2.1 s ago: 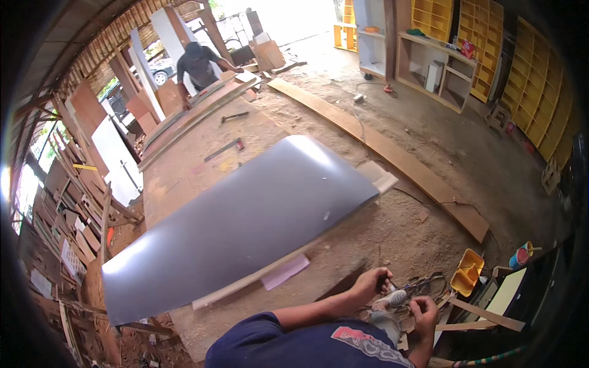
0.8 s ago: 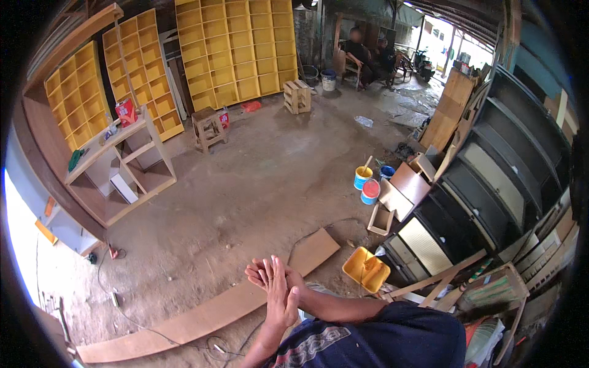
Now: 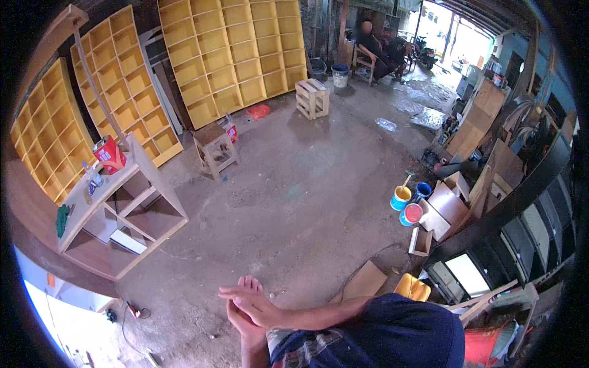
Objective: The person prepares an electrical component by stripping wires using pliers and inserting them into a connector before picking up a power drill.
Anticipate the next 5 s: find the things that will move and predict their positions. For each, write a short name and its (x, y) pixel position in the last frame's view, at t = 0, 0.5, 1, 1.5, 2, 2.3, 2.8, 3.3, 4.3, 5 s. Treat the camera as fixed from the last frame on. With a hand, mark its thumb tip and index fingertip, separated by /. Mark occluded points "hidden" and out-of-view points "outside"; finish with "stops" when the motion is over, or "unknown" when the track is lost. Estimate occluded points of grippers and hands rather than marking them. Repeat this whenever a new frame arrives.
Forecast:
brown stool with wooden seat: (215, 150) (215, 150) (215, 150) (215, 150) (215, 150) (215, 150) (215, 152) (223, 158) (246, 143) (258, 154)
left hand: (227, 296)/(240, 278) (203, 236)/(209, 230) (166, 236)/(169, 234) (166, 198)/(169, 197) (164, 168)/(166, 167) (183, 164)/(186, 163) (203, 163)/(207, 161) (199, 151)/(201, 148) (277, 187)/(280, 183) (192, 211)/(196, 210)
right hand: (237, 300)/(224, 294) (181, 214)/(179, 215) (166, 165)/(164, 168) (219, 171)/(220, 167) (211, 153)/(211, 150) (219, 138)/(217, 133) (211, 138)/(210, 135) (220, 143)/(217, 140) (241, 134)/(241, 131) (242, 160)/(249, 159)

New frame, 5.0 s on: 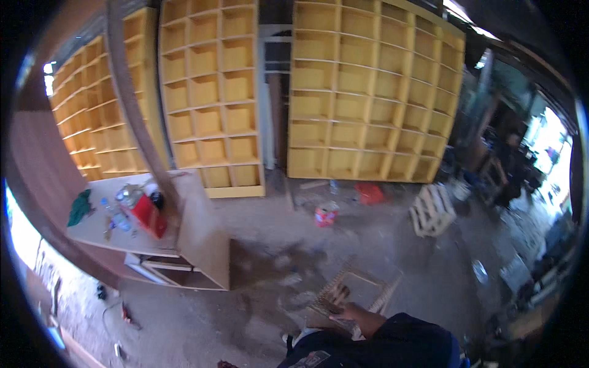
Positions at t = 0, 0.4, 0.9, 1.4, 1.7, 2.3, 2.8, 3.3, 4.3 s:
brown stool with wooden seat: (352, 299) (332, 339) (241, 366) (195, 346) (144, 327) (100, 311) (86, 301) (67, 290) (82, 297)
left hand: (235, 351)/(241, 356) (207, 355)/(208, 361) (142, 367)/outside unknown
right hand: (330, 318)/(339, 305) (291, 350)/(313, 338) (233, 359)/(250, 359) (185, 320)/(197, 323) (136, 306)/(149, 306) (92, 297)/(106, 302) (81, 290)/(89, 305) (60, 283)/(66, 293) (86, 300)/(88, 306)

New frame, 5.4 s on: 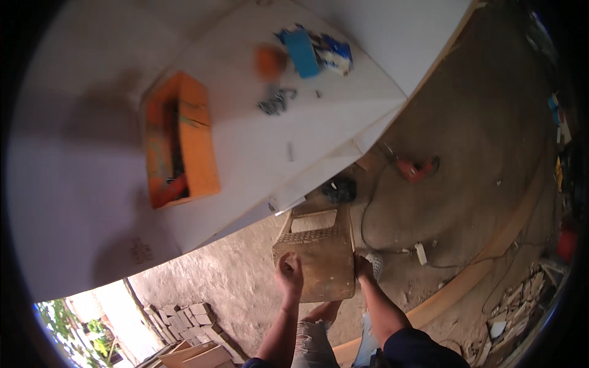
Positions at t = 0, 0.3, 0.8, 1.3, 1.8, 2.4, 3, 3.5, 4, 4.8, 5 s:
small white plastic fitting: (334, 186) (334, 186) (334, 186) (334, 186) (334, 186) (334, 186) (327, 180) (321, 174) hidden hidden hidden
small white plastic fitting: hidden hidden hidden hidden hidden (295, 162) (295, 162) (295, 162) (305, 172) hidden hidden
left hand: (298, 258)/(290, 256) (302, 236)/(302, 233) (244, 142)/(238, 122) (314, 238)/(309, 230) (316, 238)/(309, 229) (312, 240)/(306, 229) (316, 243)/(311, 233) (317, 236)/(309, 232) stops
right hand: (354, 252)/(353, 258) (324, 256)/(349, 233) (322, 251)/(347, 229) (324, 253)/(347, 231) (351, 231)/(348, 227) (340, 188)/(334, 177) (336, 188)/(333, 183) (317, 176)/(317, 177) (304, 168)/(302, 163) (250, 135)/(250, 110) unknown

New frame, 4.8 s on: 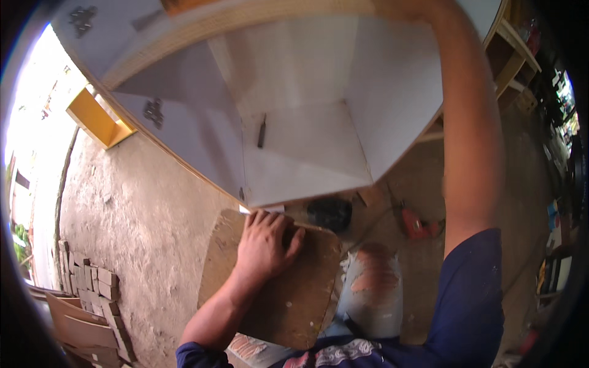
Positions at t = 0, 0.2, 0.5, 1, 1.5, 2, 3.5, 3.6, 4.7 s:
black plastic bag: (329, 213) (329, 213) (329, 213) (337, 210) (364, 225) (362, 226) (367, 228) (367, 228) (360, 230)

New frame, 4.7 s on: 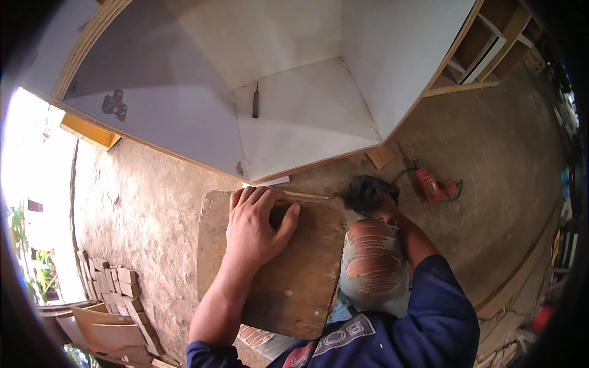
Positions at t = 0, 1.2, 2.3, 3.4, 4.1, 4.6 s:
red corded power drill: (433, 187) (433, 187) (433, 187) (417, 196) (468, 244) (525, 331)
small white fitting with metal clip: hidden hidden (289, 189) (274, 194) (280, 188) hidden
left hand: (293, 208)/(283, 199) (295, 208)/(280, 201) (283, 208)/(286, 170) (282, 199)/(275, 184) (297, 200)/(288, 185) outside
right hand: (367, 208)/(369, 199) (370, 193)/(372, 187) (286, 205)/(300, 186) (412, 211)/(418, 207) (454, 272)/(474, 244) (537, 315)/(520, 321)

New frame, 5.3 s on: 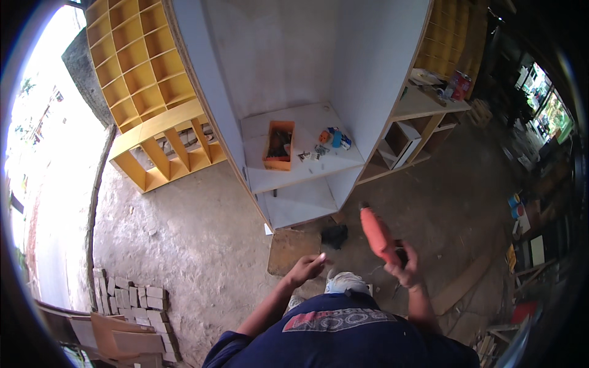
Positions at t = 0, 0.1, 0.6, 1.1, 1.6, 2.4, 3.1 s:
red corded power drill: (380, 239) (363, 240) (343, 262) (393, 365) (403, 336) (416, 282) (373, 276)
small white fitting with metal clip: hidden hidden hidden (296, 278) (309, 233) (347, 169) hidden
left hand: (321, 254)/(330, 265) (330, 236)/(348, 245) (326, 245)/(336, 251) (302, 272)/(303, 273) (316, 232)/(314, 233) (348, 173)/(349, 166) (362, 290)/(362, 289)
right hand: (387, 267)/(393, 244) (371, 269)/(378, 241) (348, 285)/(351, 267) (380, 362)/(387, 355) (385, 346)/(383, 347) (404, 296)/(410, 296) (355, 285)/(355, 286)

